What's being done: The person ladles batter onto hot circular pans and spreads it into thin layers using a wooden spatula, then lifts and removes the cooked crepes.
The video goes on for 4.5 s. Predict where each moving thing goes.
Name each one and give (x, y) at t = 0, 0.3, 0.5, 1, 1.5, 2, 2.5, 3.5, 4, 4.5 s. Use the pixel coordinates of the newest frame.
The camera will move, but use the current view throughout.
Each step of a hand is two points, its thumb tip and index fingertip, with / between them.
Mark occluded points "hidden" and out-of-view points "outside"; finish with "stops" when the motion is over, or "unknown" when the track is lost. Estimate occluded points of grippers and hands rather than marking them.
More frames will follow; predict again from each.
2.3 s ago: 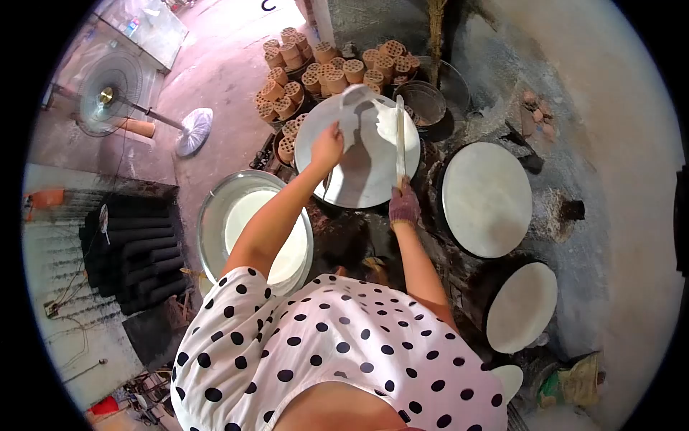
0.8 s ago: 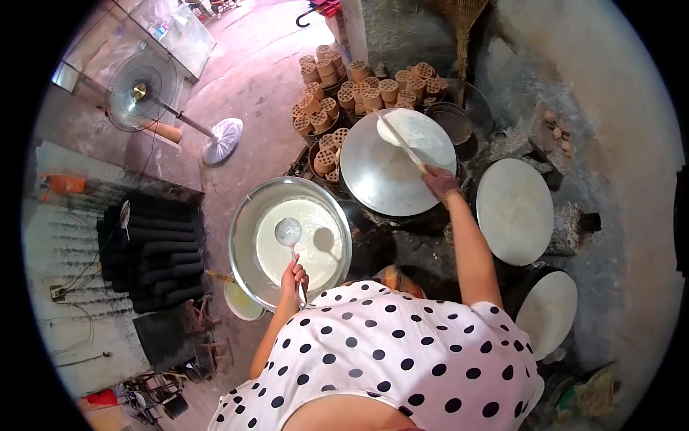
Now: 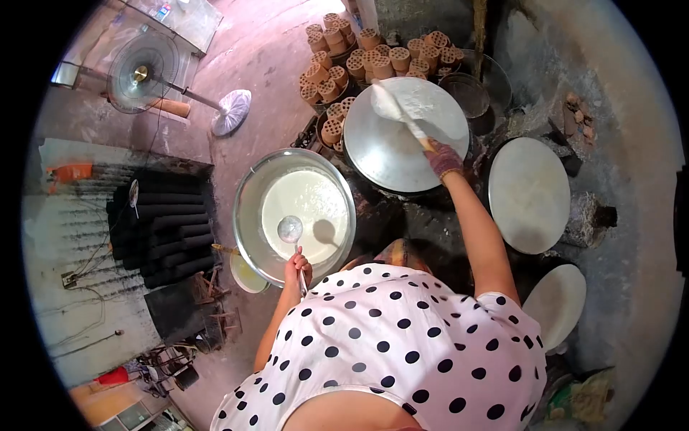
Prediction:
metal ladle: (297, 254) (297, 252) (298, 254) (301, 257) (310, 265) (310, 267) (300, 267) (291, 269) (308, 246) (324, 232)
long wooden spatula: (416, 130) (431, 123) (410, 136) (432, 124) (422, 133) (424, 158) (371, 181) (386, 200) (410, 195) (440, 152)
left hand: (296, 252)/(298, 248) (296, 252)/(299, 248) (296, 255)/(299, 250) (300, 258)/(303, 255) (308, 265)/(311, 261) (308, 269)/(312, 264) (300, 272)/(305, 267) (289, 272)/(294, 268) (304, 255)/(312, 247) (319, 244)/(327, 235)
right hand: (429, 151)/(436, 140) (441, 146)/(444, 133) (434, 158)/(432, 143) (444, 146)/(440, 131) (439, 143)/(434, 130) (456, 168)/(447, 156) (369, 194)/(367, 202) (393, 223)/(393, 231) (425, 224)/(429, 223) (454, 186)/(458, 172)

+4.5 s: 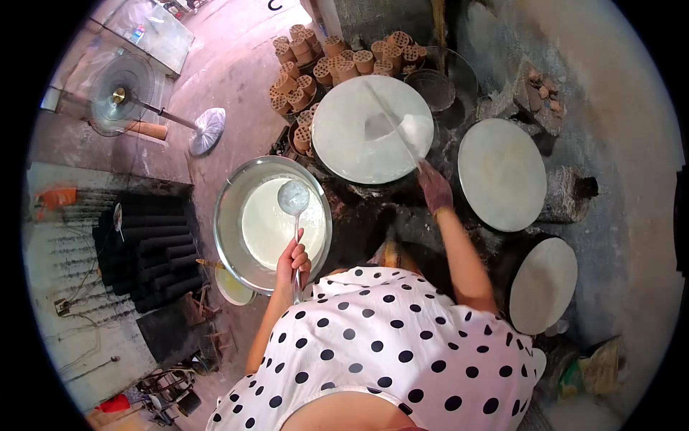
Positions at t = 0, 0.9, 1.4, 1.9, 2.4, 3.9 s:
metal ladle: (297, 228) (310, 223) (338, 164) (316, 182) (349, 270) (474, 400)
long wooden spatula: (405, 140) (404, 159) (413, 194) (384, 236) (352, 279) outside
thin round crepe: (537, 363) (537, 363) (537, 363) (537, 363) (537, 363) (526, 412)
left hand: (293, 240)/(300, 231) (306, 234)/(316, 226) (342, 170)/(347, 167) (310, 187)/(323, 179) (335, 280)/(347, 275) (464, 405)/(467, 399)
right hand: (422, 171)/(425, 158) (411, 185)/(412, 172) (418, 216)/(419, 208) (393, 197)/(390, 182) (361, 300)/(368, 285) (506, 428)/(505, 429)

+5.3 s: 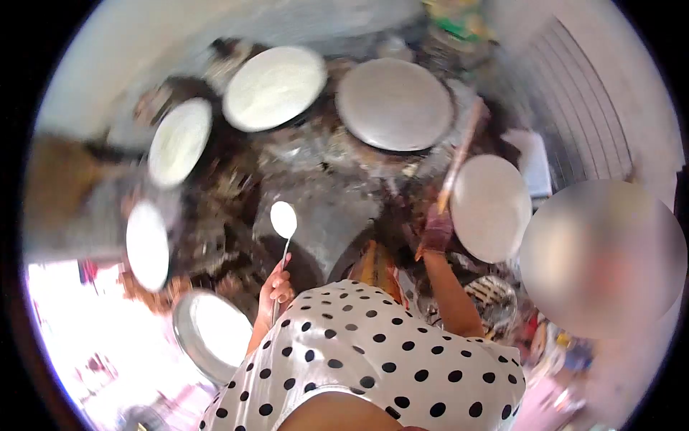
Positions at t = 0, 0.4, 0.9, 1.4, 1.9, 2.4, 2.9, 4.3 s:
metal ladle: (285, 252) (228, 353) (246, 347) (201, 363) (172, 396) (205, 294) (360, 116) (299, 100)
long wooden spatula: (452, 177) (237, 312) (236, 330) (220, 354) (172, 354) (259, 275) (428, 177) (425, 132)
left hand: (278, 270)/(287, 257) (229, 358)/(231, 350) (248, 351)/(248, 346) (204, 366)/(202, 359) (173, 400)/(171, 391) (204, 302)/(210, 288) (357, 129)/(365, 122) (291, 106)/(302, 104)
right hand: (430, 213)/(432, 207) (257, 325)/(259, 320) (246, 335)/(245, 329) (236, 358)/(229, 351) (192, 355)/(190, 352) (293, 296)/(285, 286) (441, 236)/(446, 225) (411, 139)/(417, 144)

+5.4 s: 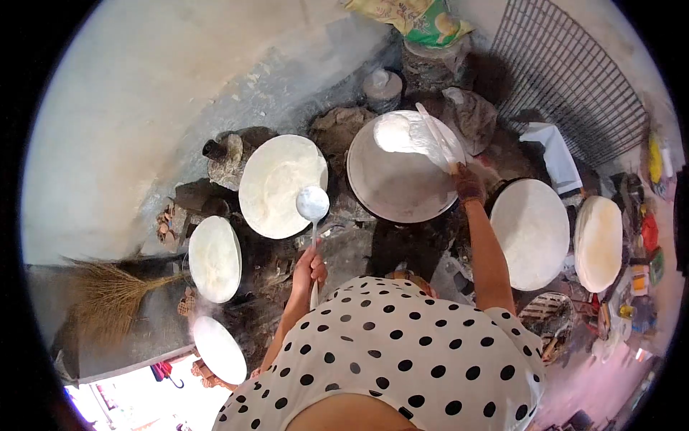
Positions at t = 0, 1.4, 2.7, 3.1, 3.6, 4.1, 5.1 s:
metal ladle: (314, 237) (325, 253) (306, 294) (289, 309) (290, 300) (319, 283) (339, 271)
long wooden spatula: (444, 150) (407, 165) (379, 200) (357, 206) (404, 212) (438, 210) (437, 196)
left hand: (311, 249)/(320, 242) (323, 265)/(331, 257) (303, 306)/(312, 298) (287, 318)/(295, 310) (287, 310)/(295, 301) (315, 294)/(325, 286) (333, 282)/(343, 274)
right hand: (449, 176)/(452, 168) (430, 177)/(432, 165) (375, 233)/(380, 234) (356, 223)/(360, 229) (398, 232)/(401, 240) (439, 225)/(436, 232) (431, 217)/(433, 208)

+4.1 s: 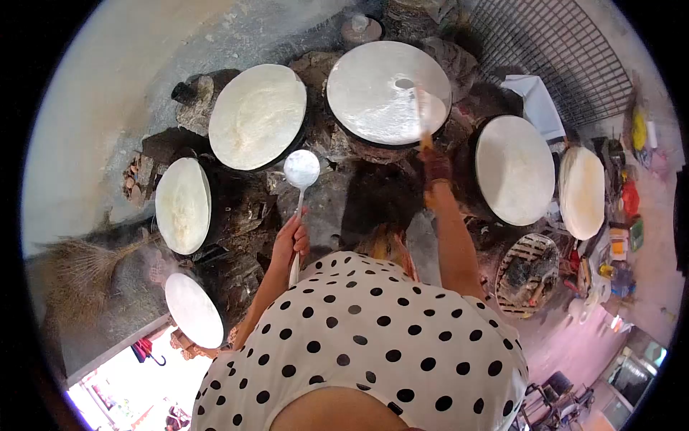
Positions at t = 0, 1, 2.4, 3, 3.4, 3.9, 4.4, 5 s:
metal ladle: (299, 207) (322, 190) (319, 133) (248, 237) (201, 273) (200, 309) (178, 269) (392, 140)
long wooden spatula: (425, 135) (423, 121) (443, 148) (360, 103) (223, 168) (188, 262) (194, 31) (617, 228)
thin round crepe: (183, 206) (183, 206) (183, 206) (183, 206) (183, 206) (179, 211) (178, 82) (612, 149)
left hand: (295, 219)/(305, 211) (316, 201)/(327, 195) (305, 145)/(323, 137) (246, 250)/(255, 237) (204, 286)/(208, 271) (204, 316)/(203, 306) (180, 278)/(184, 265) (380, 150)/(391, 145)
right hand: (426, 149)/(422, 158) (417, 142)/(419, 135) (428, 185)/(432, 172) (385, 138)/(381, 121) (234, 178)/(242, 172) (191, 252)/(182, 245) (185, 65)/(209, 55) (617, 201)/(612, 192)

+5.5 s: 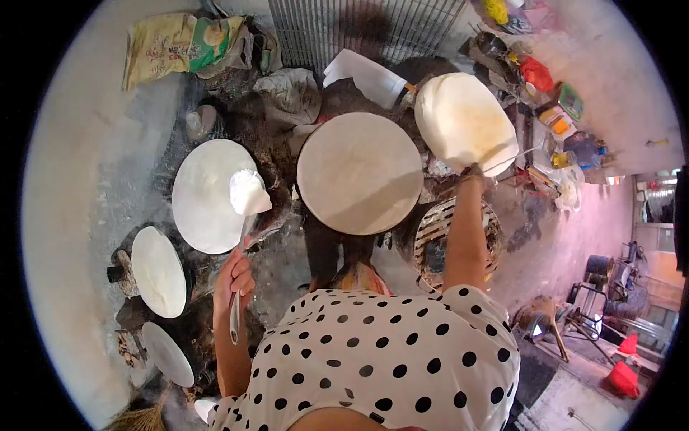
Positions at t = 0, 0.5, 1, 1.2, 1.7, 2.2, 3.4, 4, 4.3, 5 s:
metal ladle: (242, 239) (198, 316) (157, 373) (153, 369) (154, 357) (149, 401) (199, 414) (205, 409) stops
long wooden spatula: (493, 167) (382, 152) (166, 297) (151, 336) (159, 338) (172, 335) (154, 340) (167, 345) (158, 346) (154, 352)
thin round crepe: (467, 123) (434, 129) (434, 129) (434, 129) (434, 129) hidden hidden hidden hidden hidden
left hand: (234, 252)/(247, 239) (202, 330)/(204, 315) (153, 372)/(155, 367) (149, 365)/(151, 365) (154, 359)/(150, 354) (153, 400)/(149, 401) (204, 417)/(202, 410) (209, 412)/(208, 405) stops
right hand: (495, 177)/(484, 173) (363, 152)/(357, 156) (186, 302)/(182, 293) (164, 333)/(153, 327) (171, 342)/(164, 334) (181, 340)/(178, 332) (160, 339)/(157, 332) (169, 337)/(165, 333) (162, 339)/(159, 334) (154, 344)/(151, 341)

